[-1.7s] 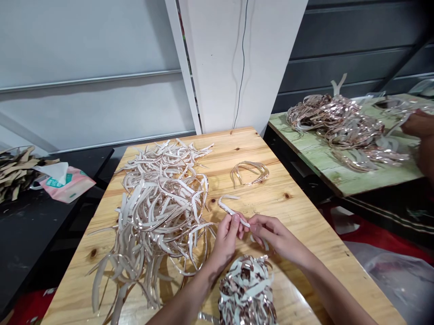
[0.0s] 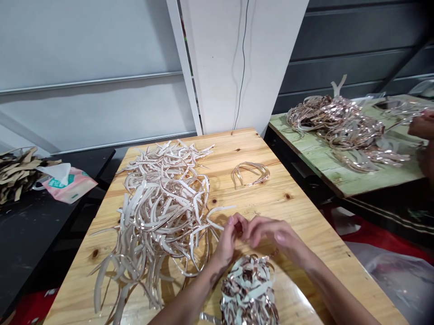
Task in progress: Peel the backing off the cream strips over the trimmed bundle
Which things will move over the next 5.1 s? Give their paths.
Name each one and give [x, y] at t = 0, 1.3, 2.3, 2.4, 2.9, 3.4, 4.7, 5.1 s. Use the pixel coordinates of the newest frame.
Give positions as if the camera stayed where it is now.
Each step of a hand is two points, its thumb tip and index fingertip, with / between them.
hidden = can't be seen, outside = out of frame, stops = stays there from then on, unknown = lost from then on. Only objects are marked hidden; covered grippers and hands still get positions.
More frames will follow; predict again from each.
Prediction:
cream strip with shiny rose-gold backing: hidden hidden [235, 222] [236, 228] [242, 208] [241, 204] [232, 224] [235, 219]
left hand: [232, 215]/[247, 232] [253, 227]/[257, 241] [235, 211]/[242, 208] [239, 212]/[245, 212] [235, 212]/[246, 206] [244, 219]/[247, 211] [246, 215]/[243, 223] [242, 215]/[241, 217]
right hand: [274, 232]/[258, 246] [249, 205]/[253, 186] [245, 245]/[240, 242] [249, 237]/[242, 234] [261, 200]/[258, 203] [249, 213]/[248, 217] [250, 221]/[244, 218] [248, 225]/[243, 219]

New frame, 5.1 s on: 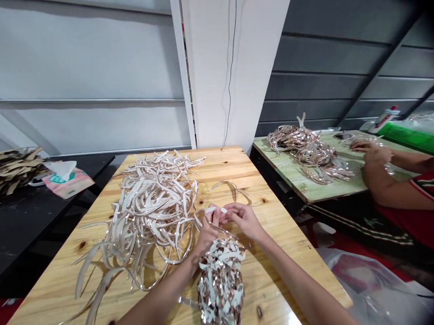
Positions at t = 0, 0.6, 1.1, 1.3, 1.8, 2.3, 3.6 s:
cream strip with shiny rose-gold backing: [216, 210] [217, 208] [225, 216] [228, 214] [221, 213] [224, 218] [225, 212]
left hand: [221, 207]/[222, 212] [225, 212]/[219, 224] [222, 213]/[228, 218] [219, 211]/[227, 215] [214, 212]/[223, 217] [222, 212]/[224, 226] [220, 208]/[223, 216]
right hand: [225, 213]/[223, 211] [229, 218]/[237, 215] [230, 217]/[239, 213] [236, 214]/[242, 209] [226, 214]/[231, 219] [229, 215]/[232, 221] [254, 199]/[258, 206]

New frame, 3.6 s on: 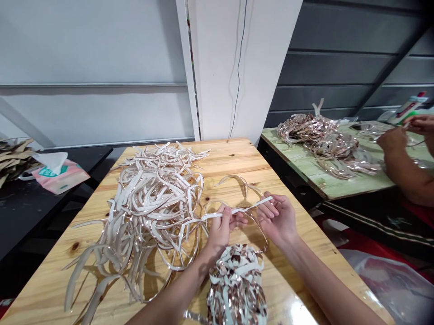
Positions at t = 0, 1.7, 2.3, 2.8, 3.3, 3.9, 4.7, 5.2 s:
cream strip with shiny rose-gold backing: [236, 210] [221, 220] [222, 223] [222, 222] [216, 218] [217, 225] [226, 226] [222, 218]
left hand: [231, 206]/[233, 214] [223, 208]/[231, 214] [235, 212]/[236, 222] [236, 210]/[240, 222] [224, 206]/[230, 212] [227, 211]/[234, 217] unknown
right hand: [272, 195]/[276, 205] [248, 199]/[244, 211] [235, 218]/[241, 227] [241, 211]/[249, 220] [251, 196]/[248, 210] [238, 213]/[240, 220] [244, 201]/[249, 215] [245, 203]/[243, 209]

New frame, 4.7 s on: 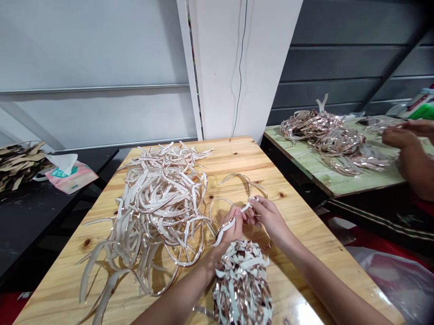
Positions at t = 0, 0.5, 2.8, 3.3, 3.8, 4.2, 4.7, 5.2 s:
cream strip with shiny rose-gold backing: [231, 223] [226, 215] [231, 216] [233, 203] [235, 224] [241, 204] [243, 206] [242, 218]
right hand: [248, 198]/[253, 212] [249, 200]/[247, 206] [244, 214]/[240, 215] [243, 220]/[237, 220] [250, 199]/[246, 197] [253, 195]/[250, 200] [253, 195]/[253, 204] [250, 202]/[252, 207]

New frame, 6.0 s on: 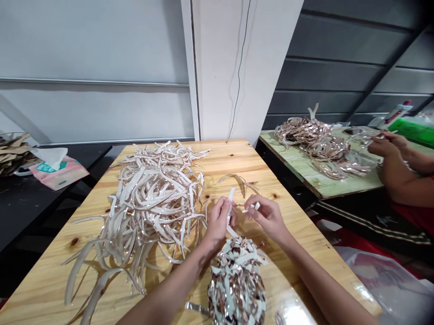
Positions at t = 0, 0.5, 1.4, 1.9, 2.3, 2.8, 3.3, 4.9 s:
cream strip with shiny rose-gold backing: [229, 215] [218, 206] hidden hidden hidden hidden hidden hidden
left hand: [229, 199]/[232, 206] [220, 197]/[224, 199] [177, 166]/[177, 163] [189, 174]/[182, 166] [180, 164]/[183, 163] [194, 171]/[199, 174] [211, 310]/[214, 307] unknown
right hand: [245, 209]/[243, 209] [255, 319]/[246, 260] [288, 323]/[258, 306] [232, 210]/[229, 209] [260, 288]/[236, 278] [247, 235]/[244, 229] [266, 242]/[261, 241] outside

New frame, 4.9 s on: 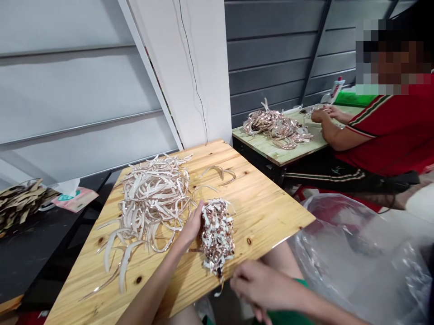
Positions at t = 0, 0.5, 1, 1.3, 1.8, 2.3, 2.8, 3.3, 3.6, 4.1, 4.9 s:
cream strip: [207, 187] [207, 187] [207, 187] [206, 189] [208, 182] [216, 174] [214, 181] [205, 179] [163, 162] hidden hidden
cream strip with shiny rose-gold backing: hidden hidden hidden hidden hidden hidden hidden [219, 168] [219, 168] [227, 162] [215, 165]
right hand: [234, 284]/[238, 290] [223, 283]/[226, 237] [234, 237]/[221, 246] [212, 189]/[216, 190] [213, 178]/[219, 185] [224, 169]/[224, 172] [211, 181]/[212, 185] [222, 177]/[220, 179] [227, 184]/[226, 185] [233, 167]/[239, 172] [223, 171]/[227, 170]

